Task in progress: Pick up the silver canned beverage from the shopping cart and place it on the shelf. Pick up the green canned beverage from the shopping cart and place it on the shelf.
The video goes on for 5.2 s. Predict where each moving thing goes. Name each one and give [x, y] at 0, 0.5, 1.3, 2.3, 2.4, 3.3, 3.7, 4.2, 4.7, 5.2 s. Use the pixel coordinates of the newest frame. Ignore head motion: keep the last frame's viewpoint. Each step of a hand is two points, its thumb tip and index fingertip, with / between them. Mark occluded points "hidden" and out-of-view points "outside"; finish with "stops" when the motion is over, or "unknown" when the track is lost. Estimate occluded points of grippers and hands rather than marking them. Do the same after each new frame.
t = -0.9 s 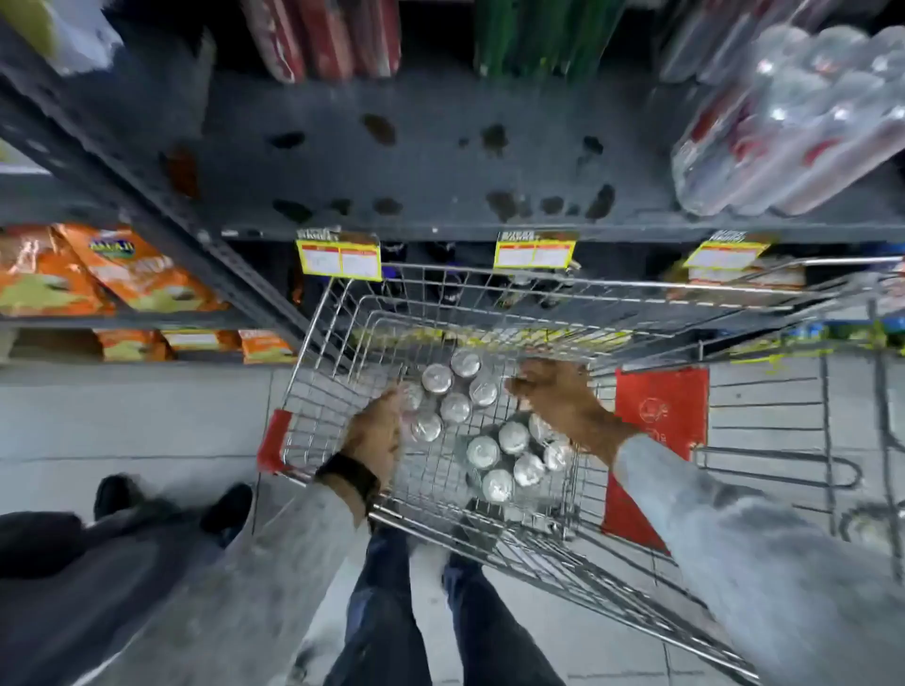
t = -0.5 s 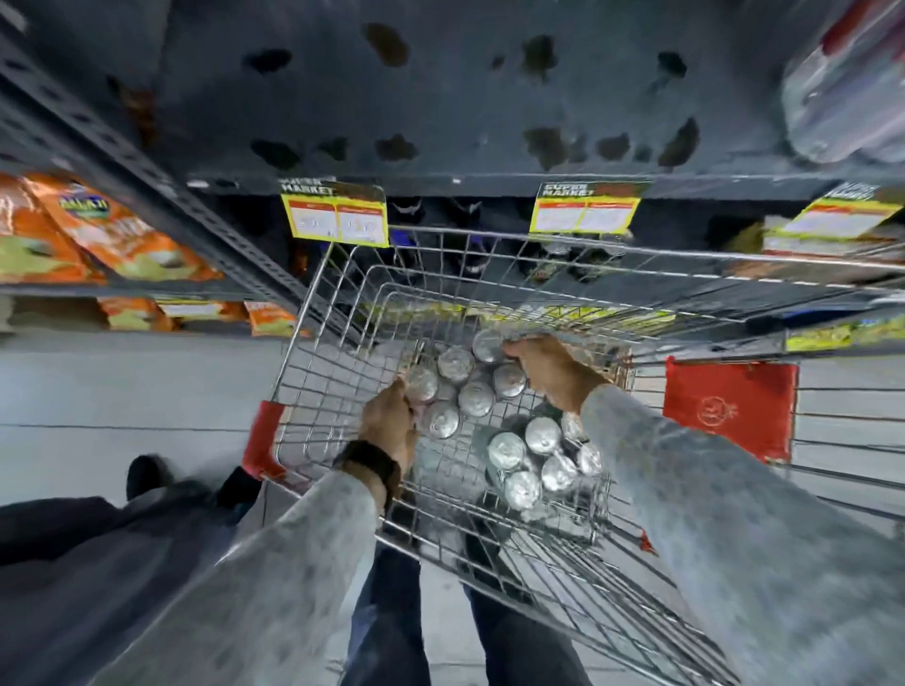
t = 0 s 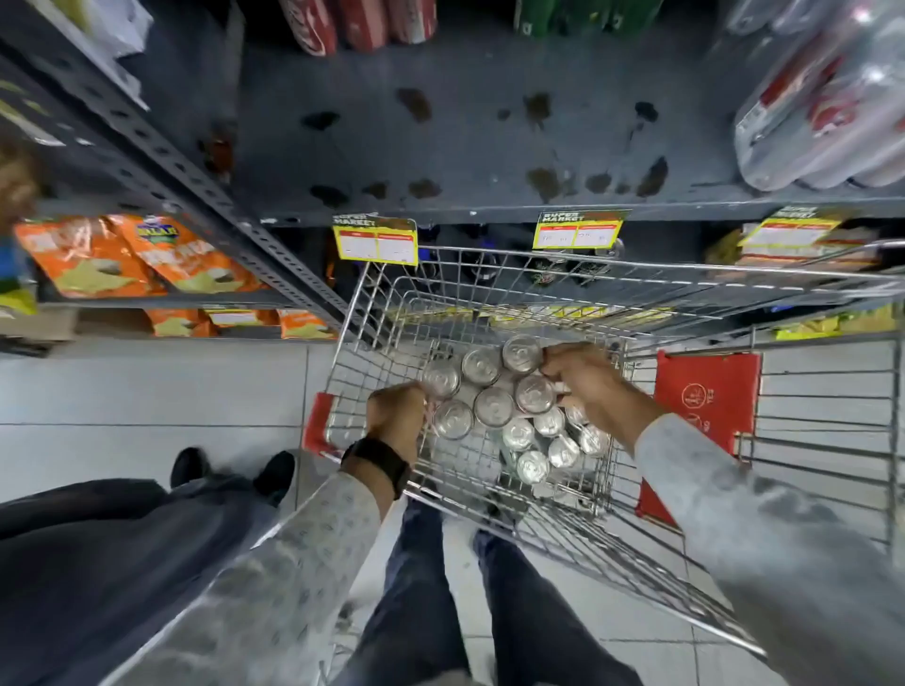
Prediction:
six-pack of red Coca-Cola cans: [488, 389] [446, 204] [381, 109] [348, 131] stops
six-pack of green cans: [552, 443] [552, 443] [552, 443] [560, 442] [559, 441] [666, 213] [669, 39] [647, 57] [648, 70] [645, 76]
left hand: [433, 400]/[443, 394] [327, 222]/[330, 197] [271, 100]/[267, 73] [505, 429]/[520, 429] [506, 429]/[512, 426] [498, 233]/[521, 213] [541, 68]/[552, 37] [538, 39]/[519, 75] [533, 25]/[576, 44] [559, 57]/[546, 57]
right hand: [543, 370]/[534, 369] [577, 145]/[546, 131] [462, 25]/[430, 21] [583, 412]/[587, 418] [580, 408]/[585, 422] [792, 219]/[793, 186] [761, 25]/[766, 7] outside [762, 25]/[705, 43] [745, 59]/[735, 41]

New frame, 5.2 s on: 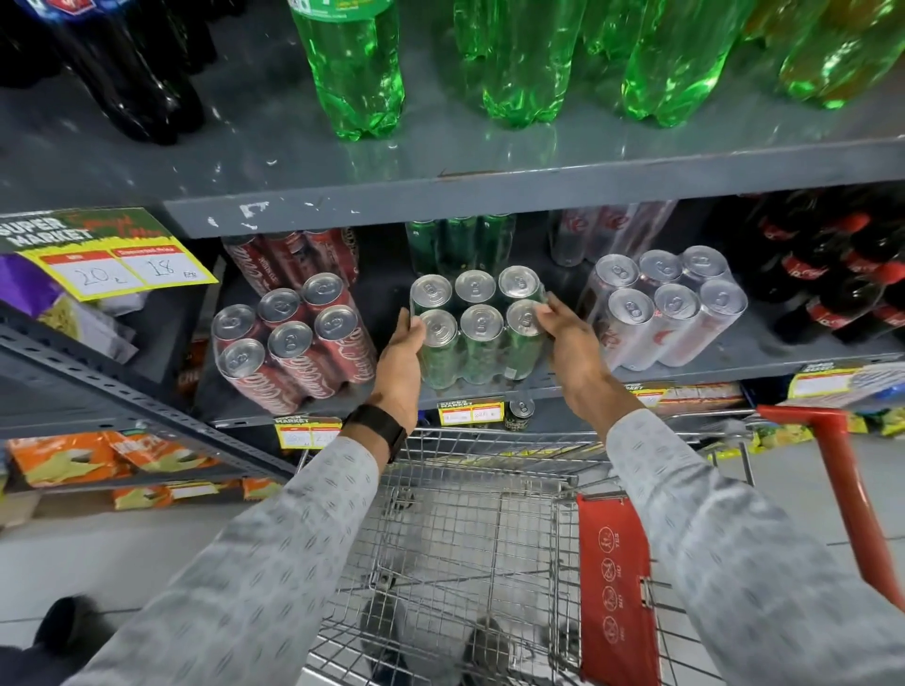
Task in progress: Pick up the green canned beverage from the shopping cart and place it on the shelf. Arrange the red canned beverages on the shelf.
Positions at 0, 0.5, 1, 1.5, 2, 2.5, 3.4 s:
six-pack of red Coca-Cola cans: [293, 342] [293, 342] [293, 342] [320, 334] [323, 335] stops
left hand: [418, 320]/[418, 310] [427, 329]/[420, 315] [410, 340]/[387, 317] [239, 383]/[243, 363] [215, 358]/[236, 349] [212, 363]/[227, 349] [221, 355]/[220, 326]
right hand: [537, 314]/[537, 297] [533, 321]/[529, 300] [530, 312]/[553, 292] [327, 327]/[353, 299] [316, 345]/[331, 321] [316, 347]/[346, 323] [327, 346]/[342, 317]

